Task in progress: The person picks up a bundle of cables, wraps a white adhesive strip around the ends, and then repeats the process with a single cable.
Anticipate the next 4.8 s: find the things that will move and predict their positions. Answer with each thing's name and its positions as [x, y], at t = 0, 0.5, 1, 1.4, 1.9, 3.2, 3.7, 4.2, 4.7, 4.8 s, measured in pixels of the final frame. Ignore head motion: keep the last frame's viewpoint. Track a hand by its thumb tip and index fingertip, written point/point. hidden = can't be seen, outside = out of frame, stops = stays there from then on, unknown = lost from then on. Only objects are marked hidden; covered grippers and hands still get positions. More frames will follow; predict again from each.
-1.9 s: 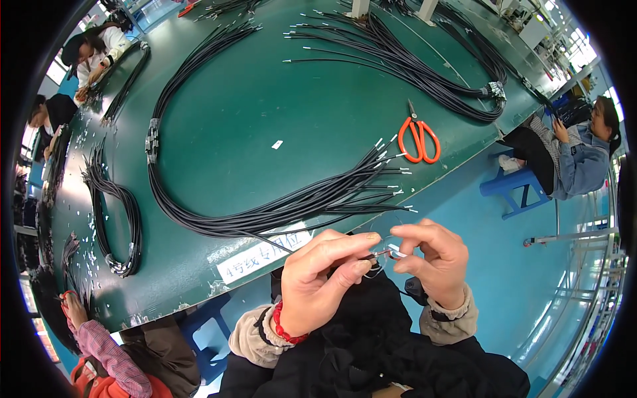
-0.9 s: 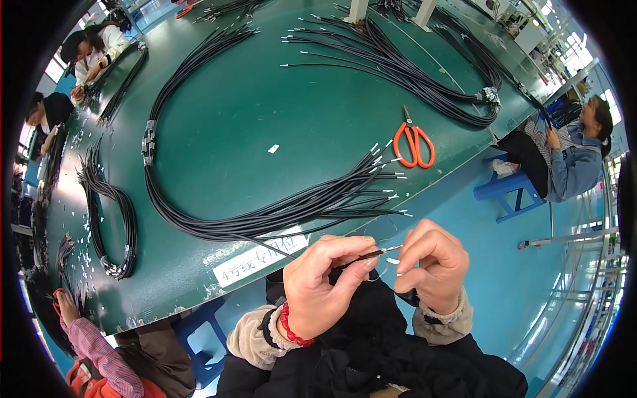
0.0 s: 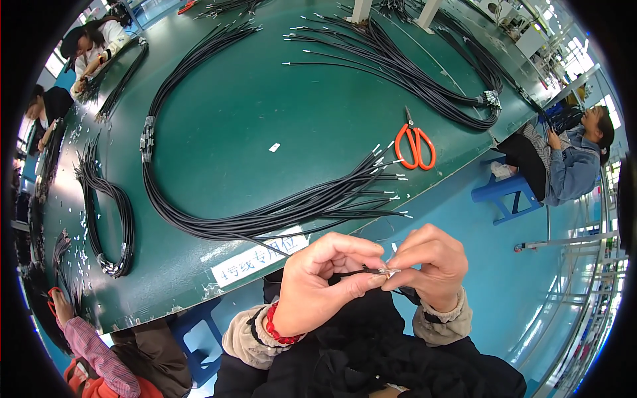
white adhesive strip: [394, 248] [394, 249] [390, 252] [396, 266] [407, 260] [411, 255] [418, 256] [414, 251] [394, 231] [399, 227]
left hand: [377, 278]/[371, 251] [379, 284]/[374, 249] [375, 275]/[369, 246] [367, 260]/[367, 246] [366, 260]/[369, 249] [374, 265]/[380, 257] [373, 262]/[385, 256] [375, 259]/[377, 249] [366, 258]/[367, 255] [366, 258]/[368, 255]
right hand: [377, 290]/[393, 262] [382, 285]/[398, 265] [376, 286]/[393, 267] [388, 277]/[399, 265] [377, 269]/[390, 257] [383, 257]/[396, 247] [384, 255]/[400, 248] [385, 254]/[396, 243] [377, 259]/[383, 245] [378, 259]/[386, 245]

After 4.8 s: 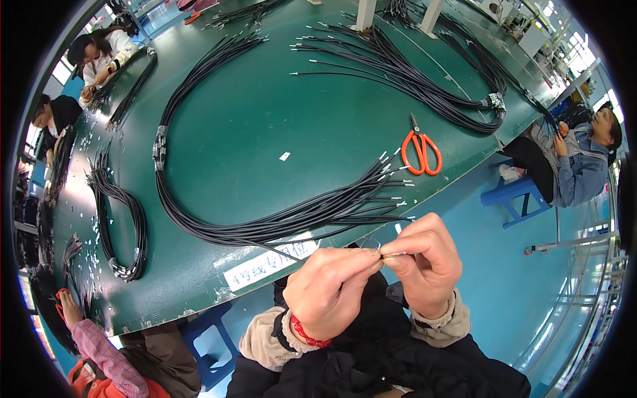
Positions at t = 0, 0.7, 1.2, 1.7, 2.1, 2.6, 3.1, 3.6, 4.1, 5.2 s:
single black cable: [284, 254] [293, 252] [293, 254] [262, 258] [256, 262] [256, 260] [252, 262] [254, 263] stops
white adhesive strip: [398, 229] [419, 221] [419, 220] [386, 231] [371, 260] [391, 223] [372, 229] [395, 223] [378, 222] [409, 221]
left hand: [368, 257]/[369, 254] [383, 252]/[381, 242] [380, 256]/[380, 246] [349, 264]/[339, 256] [348, 274]/[339, 263] [342, 264]/[333, 256] [350, 280]/[343, 272] [348, 271]/[340, 261] [357, 293]/[358, 285] [357, 283]/[358, 276]
right hand: [379, 258]/[386, 245] [389, 256]/[406, 247] [391, 250]/[402, 235] [353, 267]/[362, 255] [346, 273]/[350, 259] [347, 274]/[357, 254] [347, 278]/[356, 263] [352, 272]/[362, 259] [360, 285]/[364, 266] [365, 277]/[377, 265]

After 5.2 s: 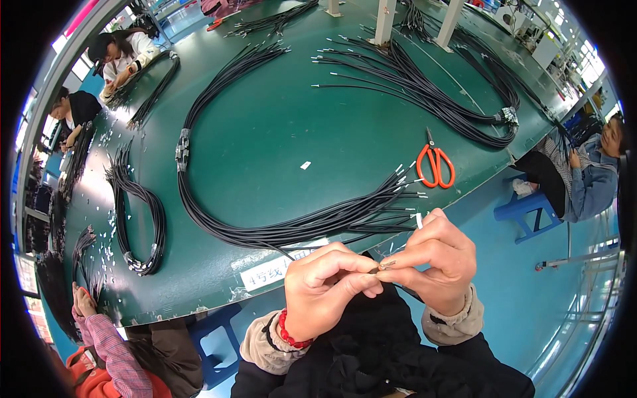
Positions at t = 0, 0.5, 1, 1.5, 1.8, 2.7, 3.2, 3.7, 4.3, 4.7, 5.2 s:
single black cable: [286, 255] [283, 254] [283, 253] [286, 252] [289, 253] [293, 253] [295, 252] [299, 253] [309, 252] [322, 251] [337, 253]
white adhesive strip: [419, 221] [368, 227] [385, 237] [401, 243] [401, 247] [428, 286] [447, 277] [449, 274] [447, 269] [463, 243] [459, 240]
left hand: [373, 274]/[374, 267] [377, 294]/[375, 286] [375, 292]/[378, 286] [384, 284]/[385, 276] [386, 285]/[389, 277] [399, 281]/[390, 273] [400, 282]/[392, 271] [400, 277]/[396, 266] [402, 272]/[398, 260] [414, 268]/[417, 254] [449, 257]/[458, 242]
right hand: [380, 268]/[391, 256] [379, 292]/[379, 276] [376, 303]/[378, 278] [383, 295]/[390, 278] [385, 297]/[393, 283] [399, 277]/[398, 276] [404, 297]/[408, 262] [403, 286]/[414, 271] [409, 290]/[411, 246] [449, 297]/[439, 215] [454, 298]/[441, 201]

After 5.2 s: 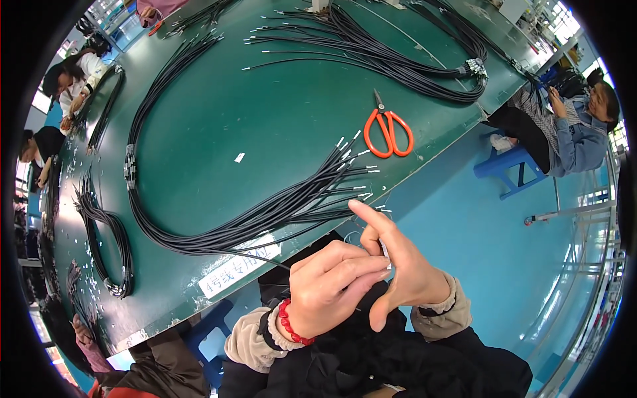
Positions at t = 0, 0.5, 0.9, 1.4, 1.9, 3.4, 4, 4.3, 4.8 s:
single black cable: [267, 261] [265, 262] [330, 292] stops
bundle of black cables: [199, 244] [199, 244] [199, 244] [199, 244] [199, 244] hidden [264, 136] [185, 216] [197, 247]
left hand: [378, 275]/[383, 259] [370, 269]/[371, 258] [323, 238]/[322, 225] [344, 235]/[351, 220] [329, 366]/[312, 354] [502, 223]/[492, 188] [480, 114]/[475, 105] [330, 140]/[326, 137] [308, 226]/[298, 210]
right hand: [377, 339]/[356, 199] [365, 304]/[358, 239] [382, 251]/[381, 245] [391, 243]/[390, 239] [365, 345]/[360, 341] [559, 282]/[548, 279] [517, 222]/[514, 218] [393, 255]/[390, 250] [411, 199]/[390, 189]

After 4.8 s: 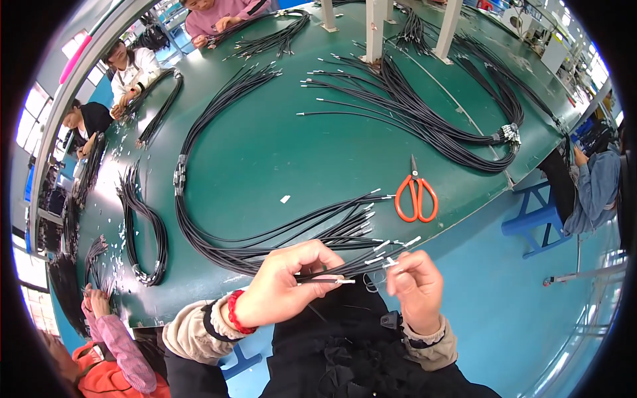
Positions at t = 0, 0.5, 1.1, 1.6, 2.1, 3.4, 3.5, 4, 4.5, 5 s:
bundle of black cables: [234, 260] [223, 267] [204, 265] [203, 248] [213, 255] stops
white adhesive strip: hidden [393, 298] [311, 288] [310, 262] hidden [333, 234] [327, 237] [316, 237] [318, 239] [321, 249]
left hand: [336, 282]/[333, 273] [320, 303]/[308, 296] [277, 298]/[275, 287] [271, 275]/[268, 263] [292, 265]/[285, 258] [298, 256]/[290, 247] [297, 257]/[288, 246] [294, 264]/[283, 249] [300, 266]/[283, 255] [302, 266]/[285, 257]
right hand: [393, 279]/[386, 269] [358, 305]/[363, 287] [272, 301]/[279, 290] [271, 269]/[285, 260] [292, 267]/[297, 248] [326, 254]/[334, 253] [322, 256]/[331, 254] [308, 264]/[320, 256] [312, 259]/[320, 252] [312, 257]/[317, 242]

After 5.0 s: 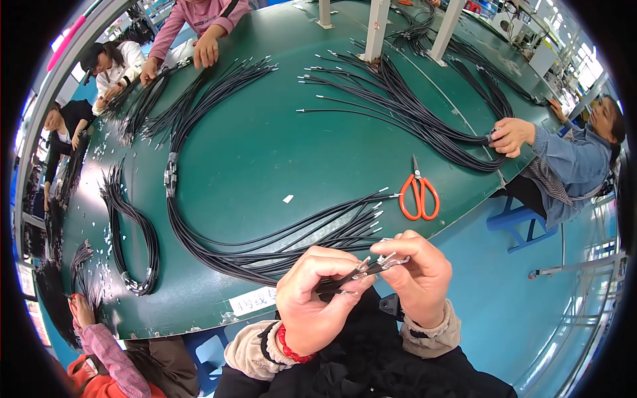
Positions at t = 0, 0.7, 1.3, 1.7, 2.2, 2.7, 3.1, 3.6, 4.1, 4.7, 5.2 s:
bundle of black cables: [229, 264] [231, 264] [228, 261] [229, 257] [231, 259] [228, 276] [311, 297] [347, 319] [248, 306] [213, 256] [219, 256]
white adhesive strip: [386, 259] [381, 249] [402, 239] [419, 232] [447, 221] [451, 265] hidden hidden hidden [371, 257] [363, 260]
left hand: [363, 278]/[349, 271] [368, 275]/[361, 265] [373, 271]/[365, 257] [409, 276]/[394, 269] [403, 285]/[394, 275] [413, 289]/[405, 282] [431, 281]/[429, 276] [466, 284]/[464, 286] [404, 289]/[393, 290] [339, 269]/[334, 244] [342, 267]/[342, 248]
right hand: [379, 268]/[379, 251] [378, 266]/[380, 262] [385, 269]/[391, 258] [441, 255]/[451, 246] [434, 271]/[447, 257] [439, 275]/[453, 265] [489, 268]/[498, 259] [506, 267]/[502, 259] [436, 285]/[440, 276] [351, 270]/[353, 243] [361, 264]/[366, 255]

